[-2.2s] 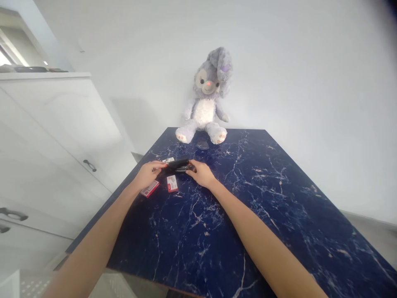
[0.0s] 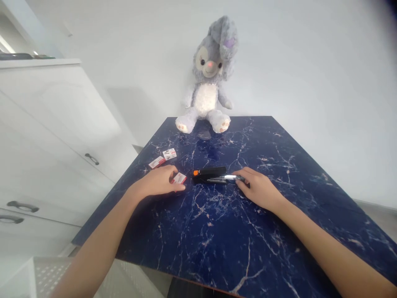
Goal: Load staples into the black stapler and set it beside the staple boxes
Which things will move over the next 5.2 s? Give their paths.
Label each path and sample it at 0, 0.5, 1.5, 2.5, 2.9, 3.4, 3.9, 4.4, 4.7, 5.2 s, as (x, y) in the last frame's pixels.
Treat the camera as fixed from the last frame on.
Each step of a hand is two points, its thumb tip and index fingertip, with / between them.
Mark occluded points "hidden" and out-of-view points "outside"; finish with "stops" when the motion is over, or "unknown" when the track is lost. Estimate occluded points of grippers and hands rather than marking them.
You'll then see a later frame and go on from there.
black stapler with orange button: (210, 175) (218, 170) stops
red and white staple box: (179, 180) (180, 179) (229, 189) (213, 178) (214, 179) (213, 176) (220, 176) (229, 183) (191, 164) (186, 170)
silver strip of staples: hidden hidden hidden hidden (226, 179) (244, 165) (234, 169) (228, 173) (248, 168) (251, 169)
left hand: (182, 185)/(176, 178) (180, 186)/(185, 175) (213, 190)/(218, 180) (200, 174)/(203, 173) (202, 175)/(205, 173) (201, 173)/(203, 170) (203, 175)/(207, 169) (207, 180)/(211, 173) (180, 159)/(183, 158) (178, 163)/(178, 166)
right hand: (239, 179)/(232, 176) (239, 181)/(235, 168) (229, 198)/(225, 179) (230, 188)/(225, 182) (230, 187)/(231, 187) (244, 169)/(247, 170) (236, 175)/(236, 171) (234, 179)/(233, 179) (248, 166)/(248, 167) (260, 163)/(258, 162)

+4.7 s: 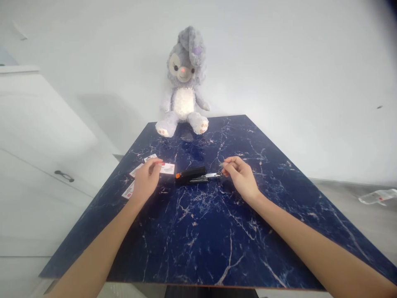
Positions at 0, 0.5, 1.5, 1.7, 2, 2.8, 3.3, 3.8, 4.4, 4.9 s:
black stapler with orange button: (192, 175) (192, 175) (193, 178) (194, 179) (194, 179) (194, 179) (194, 179) (194, 178) (205, 182) (210, 182)
red and white staple box: (166, 169) (165, 175) (158, 175) (158, 175) (158, 175) (158, 175) (158, 175) (158, 175) (158, 175) (180, 182)
silver strip of staples: (224, 165) (228, 166) (218, 168) (212, 178) (212, 179) (211, 180) hidden hidden hidden hidden
left hand: (160, 164)/(163, 163) (159, 169)/(160, 171) (183, 183)/(185, 173) (183, 184)/(185, 173) (184, 184)/(185, 174) (184, 183)/(185, 174) (183, 184)/(185, 174) (183, 184)/(185, 174) (195, 194)/(196, 178) (182, 181)/(186, 173)
right hand: (223, 163)/(224, 164) (235, 159)/(233, 158) (218, 172)/(219, 170) (215, 179)/(215, 178) (216, 181)/(215, 182) (216, 181)/(212, 183) (216, 180)/(215, 183) (220, 177)/(217, 179) (218, 184)/(214, 157) (220, 181)/(210, 164)

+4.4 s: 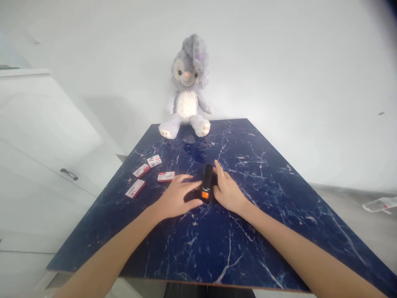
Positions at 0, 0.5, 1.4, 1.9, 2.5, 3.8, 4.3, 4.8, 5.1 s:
red and white staple box: (166, 176) (183, 181) (197, 196) (199, 204) stops
red and white staple box: (135, 189) (135, 189) (135, 189) (153, 184) (194, 195) (202, 201) stops
red and white staple box: (141, 171) (141, 171) (141, 171) (141, 171) (141, 171) (190, 182) (200, 192) stops
small white printed staple box: (154, 161) (154, 161) (154, 161) (154, 161) (154, 161) (154, 161) (154, 161) (154, 161) (169, 159)
left hand: (196, 194)/(198, 179) (184, 181)/(188, 174) (192, 198)/(194, 174) (160, 182)/(159, 172) (198, 209)/(201, 180) (190, 191)/(187, 168) (199, 206)/(195, 191) (170, 166)/(164, 153) (170, 163)/(168, 154)
right hand: (219, 185)/(216, 158) (221, 182)/(212, 165) (218, 188)/(207, 170) stops

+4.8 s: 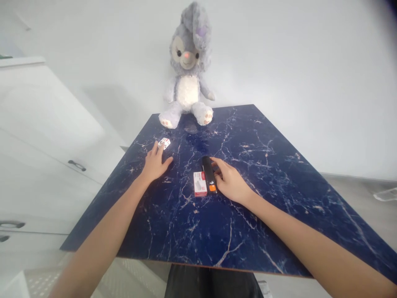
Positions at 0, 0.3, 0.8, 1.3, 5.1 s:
black stapler with orange button: (209, 175) (208, 174) (208, 174) (208, 174) (292, 142)
small white printed staple box: (164, 143) (166, 148) (195, 162) (197, 166) (197, 166)
left hand: (171, 156)/(165, 143) (170, 153)/(168, 144) (188, 168)/(195, 158) (189, 182)/(192, 152) (218, 190)/(223, 187)

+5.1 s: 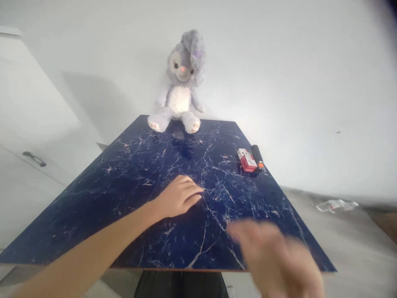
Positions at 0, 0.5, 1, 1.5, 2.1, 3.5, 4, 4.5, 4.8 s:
black stapler with orange button: (257, 157) (254, 153) (166, 151) (138, 154) (136, 154) (141, 156) stops
red and white staple box: (248, 162) (245, 161) (154, 160) (118, 151) (118, 151) (118, 151) (118, 150) (114, 141) (124, 144)
small white printed staple box: (243, 154) (242, 153) (159, 150) hidden hidden (134, 147) stops
left hand: (197, 196)/(202, 193) (177, 175)/(180, 168) (150, 159)/(150, 149) (130, 155)/(131, 148) (130, 160)/(130, 152) (120, 158)/(128, 155) (118, 154)/(116, 153) (114, 147)/(113, 143) (121, 147)/(120, 144)

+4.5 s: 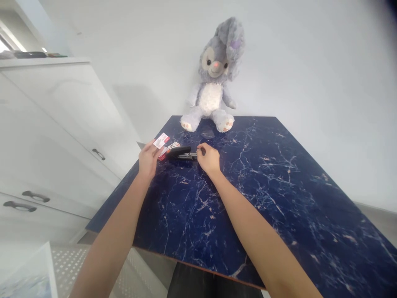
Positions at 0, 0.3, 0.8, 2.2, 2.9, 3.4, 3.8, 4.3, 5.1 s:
black stapler with orange button: (179, 154) (183, 156) (183, 156) (186, 154) (182, 156) (185, 157) (186, 158) (183, 153) (183, 153)
red and white staple box: (161, 141) (169, 143) (181, 149) (160, 151) (160, 151) (160, 151) (160, 151) (161, 149) (164, 154)
left hand: (158, 146)/(157, 142) (164, 146)/(163, 143) (175, 149)/(173, 147) (184, 158)/(185, 158) (178, 160)/(175, 145) (183, 167)/(182, 149) (183, 165)/(180, 148) (163, 152)/(159, 146) (164, 161)/(166, 153)
right hand: (201, 151)/(197, 148) (199, 143)/(197, 141) (191, 139)/(190, 143) (212, 161)/(219, 161) (209, 163)/(211, 164) (229, 149)/(237, 141) (198, 169)/(201, 147) (200, 170)/(196, 157) (199, 170)/(193, 159)

